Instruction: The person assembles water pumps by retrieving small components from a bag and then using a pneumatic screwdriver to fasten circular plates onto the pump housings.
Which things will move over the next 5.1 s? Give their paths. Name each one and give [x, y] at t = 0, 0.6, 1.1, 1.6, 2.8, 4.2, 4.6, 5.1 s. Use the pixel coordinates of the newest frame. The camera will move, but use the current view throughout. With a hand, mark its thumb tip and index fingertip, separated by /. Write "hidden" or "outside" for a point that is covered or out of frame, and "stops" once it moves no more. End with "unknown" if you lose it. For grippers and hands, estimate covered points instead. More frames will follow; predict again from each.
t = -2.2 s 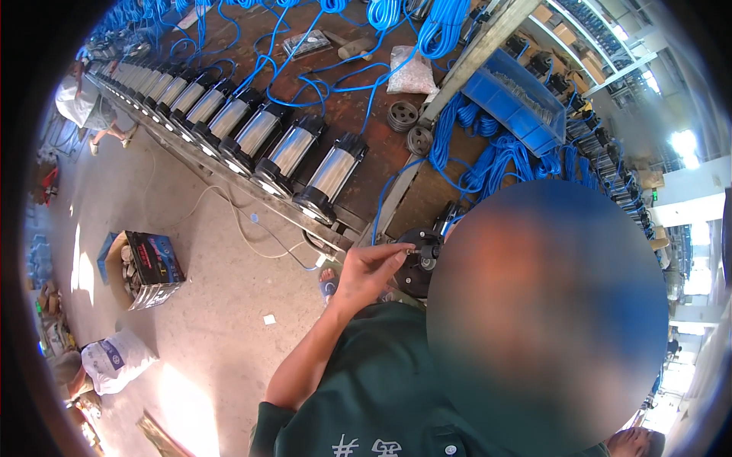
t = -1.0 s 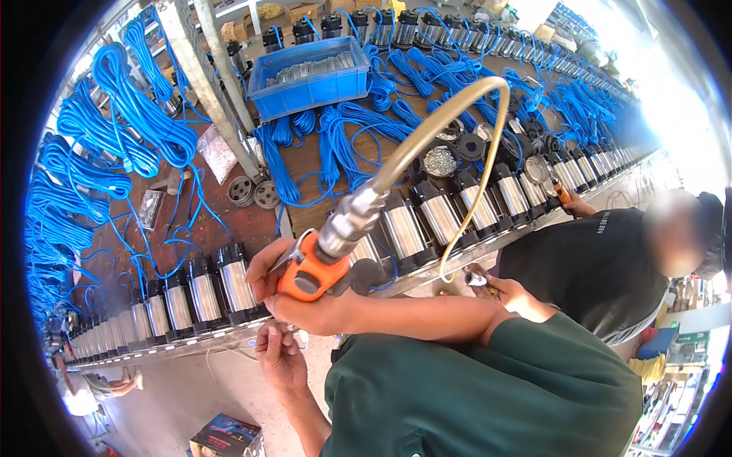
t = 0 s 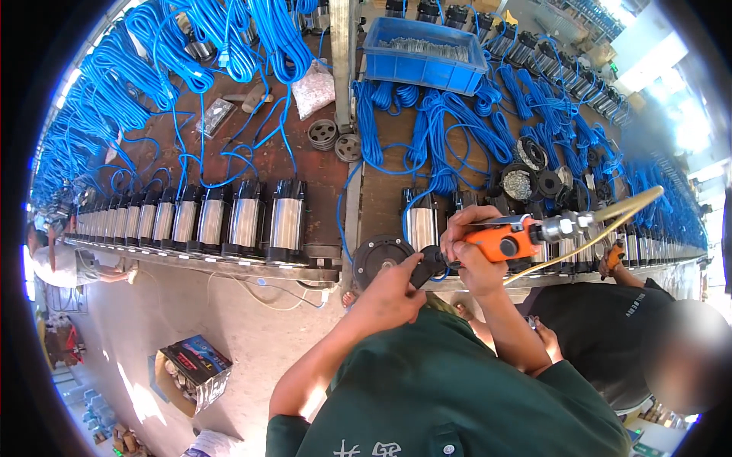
orange pneumatic screwdriver: [494, 243] [455, 252] [435, 262] [434, 259] [466, 257] [456, 281] [450, 281] [457, 268]
steel and black water pump: [385, 265] [394, 268] [389, 273] hidden [388, 280] hidden hidden hidden
tan air hose with metal coupler: [646, 197] [639, 186] [599, 213] [585, 211] [609, 205] [570, 246] [560, 251] [553, 247]
left hand: [419, 292]/[421, 257] [409, 291]/[380, 233] [405, 287]/[384, 234] unknown
right hand: [456, 247]/[460, 219] [418, 257]/[417, 238] [412, 262]/[418, 239] [412, 263]/[416, 241] [439, 262]/[449, 237] [432, 288]/[431, 280] [429, 289]/[426, 287] [415, 282]/[426, 265]

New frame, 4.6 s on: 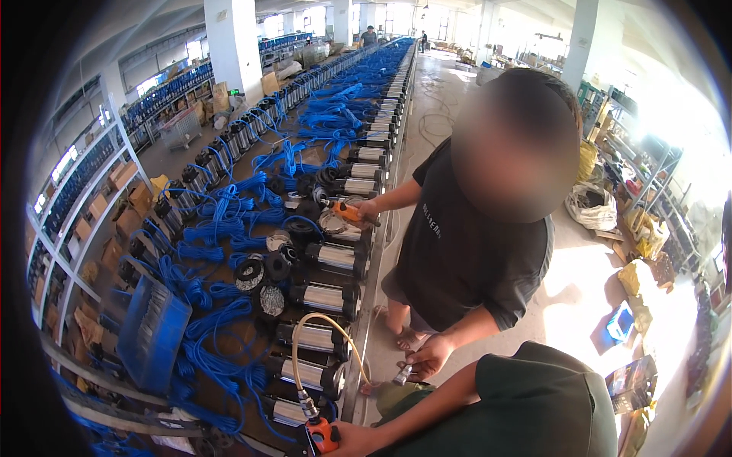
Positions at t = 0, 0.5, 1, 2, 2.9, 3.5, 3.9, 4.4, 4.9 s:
orange pneumatic screwdriver: [321, 436] [311, 430] [300, 424] [310, 429] [330, 454] outside outside outside outside
tan air hose with metal coupler: [318, 315] [314, 322] [314, 319] [329, 322] [353, 351] hidden hidden hidden hidden
yellow air hose with metal coupler: [405, 372] [405, 372] [405, 372] [405, 372] [405, 372] [405, 372] [405, 372] [407, 349] [353, 422]
left hand: [351, 453]/[335, 447] outside/[328, 452] [337, 456]/[318, 452] outside/[323, 449] outside outside outside outside outside
right hand: outside/[324, 455] outside/[306, 452] outside/[294, 447] outside/[299, 442] [337, 449]/[328, 441] [335, 408]/[337, 404] [352, 321]/[348, 298] [410, 357]/[398, 348] [355, 431]/[330, 424]

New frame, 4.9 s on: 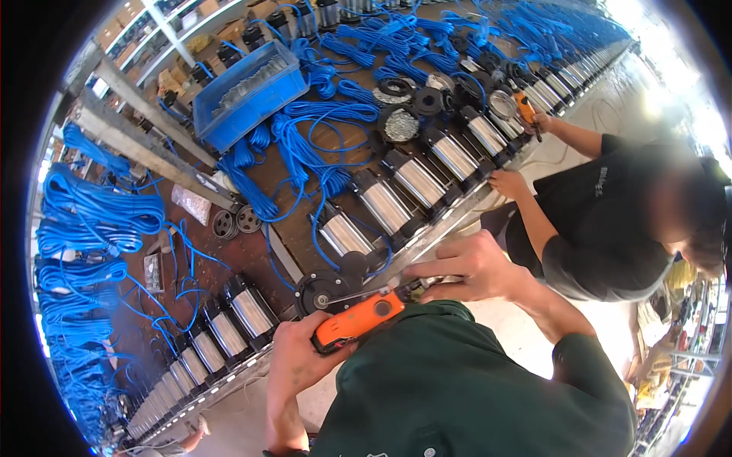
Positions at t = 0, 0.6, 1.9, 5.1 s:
orange pneumatic screwdriver: [357, 321] [368, 383] [486, 180] [467, 214]
yellow air hose with metal coupler: [440, 281] [434, 345] [546, 145] [516, 190]
left hand: [350, 349]/[335, 327] [353, 404]/[338, 386] [454, 193]/[435, 182] outside
right hand: [429, 293]/[415, 268] [431, 353]/[418, 339] [479, 172]/[459, 155] [459, 202]/[452, 197]

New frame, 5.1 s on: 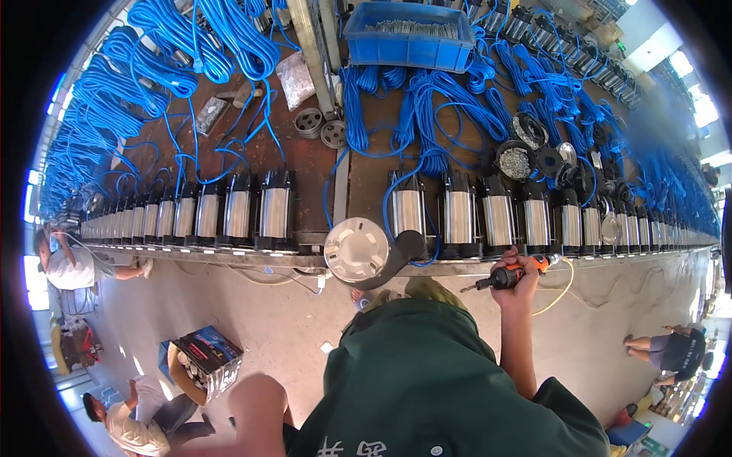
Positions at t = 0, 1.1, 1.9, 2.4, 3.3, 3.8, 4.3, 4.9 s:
orange pneumatic screwdriver: [517, 272] [510, 277] [550, 309] [563, 291] [618, 260] [428, 332] [391, 236] [370, 221]
steel and black water pump: [366, 256] [360, 267] [351, 265] [351, 265] [351, 265] [351, 265] [351, 265] [359, 273]
round shiny steel plate: [357, 250] [348, 266] [348, 263] [348, 263] [348, 263] [348, 263] [348, 263] [353, 273]
yellow air hose with metal coupler: [567, 281] [561, 259] [596, 315] [608, 299] [684, 289] [629, 414] [675, 276] [612, 169]
right hand: [518, 258]/[515, 249] [508, 262]/[503, 254] [552, 301]/[550, 293] [566, 281]/[564, 274] [612, 258]/[618, 231] [412, 331]/[418, 285] [350, 237]/[347, 203] [333, 237]/[322, 215]

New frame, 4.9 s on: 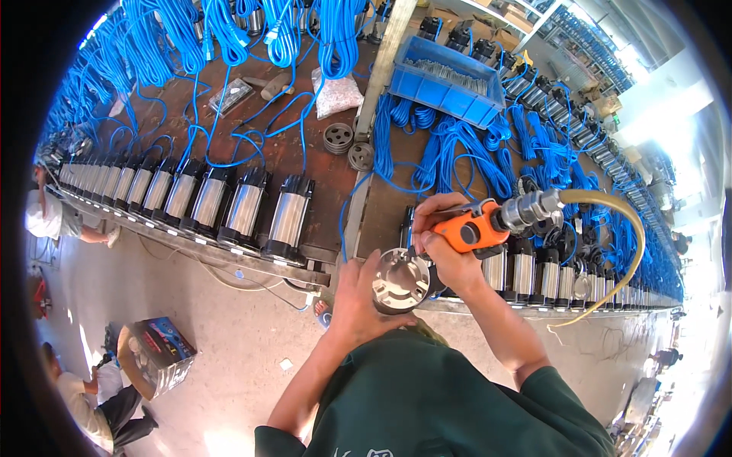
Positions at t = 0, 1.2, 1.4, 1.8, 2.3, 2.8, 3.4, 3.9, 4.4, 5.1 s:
orange pneumatic screwdriver: [467, 231] [453, 227] [453, 231] [494, 245] [506, 275] [494, 270] [458, 279] [440, 280] [467, 280] [524, 265]
yellow air hose with metal coupler: [636, 226] [623, 208] [621, 217] [656, 242] [651, 253] [636, 234] [639, 254] [646, 251] [652, 261] [640, 242]
left hand: [408, 314]/[377, 252] [405, 311]/[378, 260] [406, 311]/[379, 259] [328, 292]/[320, 283] [352, 298]/[363, 289] [371, 295]/[370, 300] [367, 284]/[383, 287] [330, 291]/[329, 281] [339, 289]/[346, 292] [397, 296]/[398, 298]
right hand: [424, 236]/[425, 212] [408, 236]/[410, 221] [408, 237]/[409, 222] [449, 246]/[452, 215] [466, 281]/[471, 249] [457, 279]/[461, 251] [415, 284]/[420, 262] [393, 287]/[394, 273] [419, 285]/[417, 256] [500, 272]/[495, 245]

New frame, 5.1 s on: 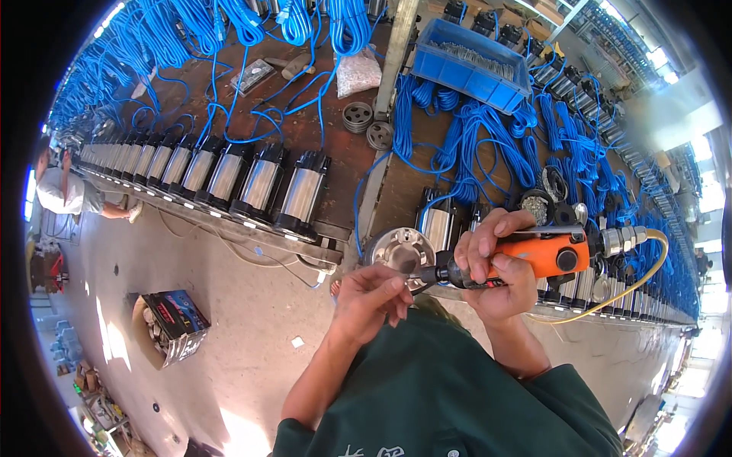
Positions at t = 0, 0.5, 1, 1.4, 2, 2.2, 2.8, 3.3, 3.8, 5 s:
orange pneumatic screwdriver: [532, 256] [545, 258] [516, 280] [500, 284] [501, 284] [523, 295] [549, 269] [559, 270] stops
steel and black water pump: [400, 259] [400, 259] [400, 259] [409, 263] [408, 268] [411, 262] [387, 263] [362, 257] [344, 286] [383, 192]
round shiny steel plate: [403, 257] [403, 257] [403, 257] [412, 261] [415, 266] [421, 258] [379, 264] [333, 261] [305, 330] hidden
yellow air hose with metal coupler: [663, 247] [666, 252] [671, 301] [673, 309] [604, 338] [620, 357] [577, 321] [547, 338] stops
bundled blue power cable: [460, 146] [460, 146] [460, 146] [460, 146] [460, 146] [460, 146] [460, 146] [460, 146] [460, 146] [498, 138]
left hand: [399, 278]/[400, 281] [413, 278]/[412, 277] [426, 301]/[426, 274] [426, 285]/[408, 222] [432, 282]/[420, 229] [436, 281]/[430, 231] [398, 289]/[389, 226] [365, 269]/[326, 227] [310, 327]/[296, 304] [411, 256]/[403, 254]
right hand: [504, 261]/[502, 230] [523, 263]/[523, 234] [476, 276]/[488, 257] [449, 278]/[455, 265] [469, 278]/[469, 258] [501, 286]/[501, 269] [553, 260]/[551, 263] [415, 270]/[397, 291] [358, 260]/[358, 262] [540, 81]/[536, 94]

